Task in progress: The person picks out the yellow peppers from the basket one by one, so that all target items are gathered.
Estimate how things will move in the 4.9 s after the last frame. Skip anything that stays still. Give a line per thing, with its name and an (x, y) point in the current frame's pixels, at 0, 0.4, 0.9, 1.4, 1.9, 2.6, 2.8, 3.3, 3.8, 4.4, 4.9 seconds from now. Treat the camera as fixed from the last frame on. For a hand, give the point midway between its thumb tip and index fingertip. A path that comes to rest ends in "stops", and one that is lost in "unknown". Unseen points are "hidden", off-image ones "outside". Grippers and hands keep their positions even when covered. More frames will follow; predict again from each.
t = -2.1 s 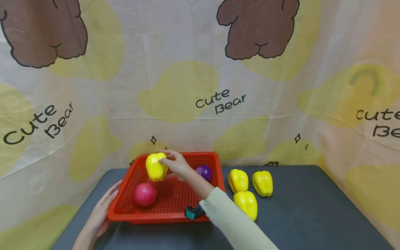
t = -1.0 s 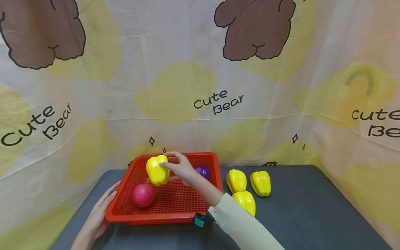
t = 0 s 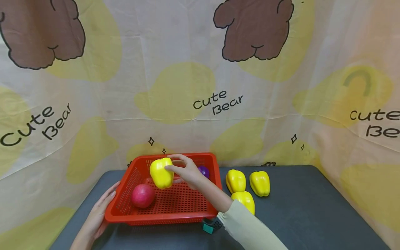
yellow bell pepper: (162, 173) (164, 175) (168, 177) (174, 180) (179, 182) (186, 183) (189, 184) (194, 185) (201, 186) (208, 187) (214, 188)
right hand: (163, 162) (166, 164) (170, 167) (176, 170) (181, 171) (189, 172) (192, 172) (197, 173) (204, 174) (211, 174) (219, 175)

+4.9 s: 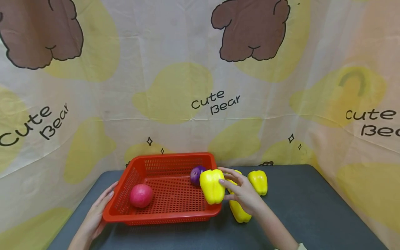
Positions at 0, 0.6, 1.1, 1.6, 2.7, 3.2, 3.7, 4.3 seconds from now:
yellow bell pepper: (212, 187) (219, 187) (226, 188) (233, 189) (247, 191) (253, 192) (257, 193) (261, 193)
right hand: (217, 174) (224, 175) (230, 176) (238, 178) (253, 180) (258, 181) (262, 182) (266, 182)

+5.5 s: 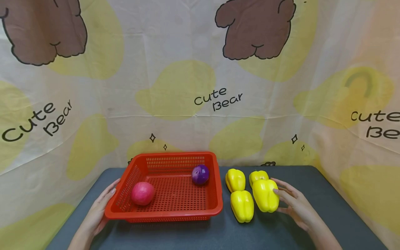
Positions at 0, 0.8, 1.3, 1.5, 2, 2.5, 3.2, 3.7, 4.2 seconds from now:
yellow bell pepper: (266, 196) (268, 201) (270, 204) stops
right hand: (269, 184) (270, 189) (272, 192) (272, 194) (272, 195) (272, 195) stops

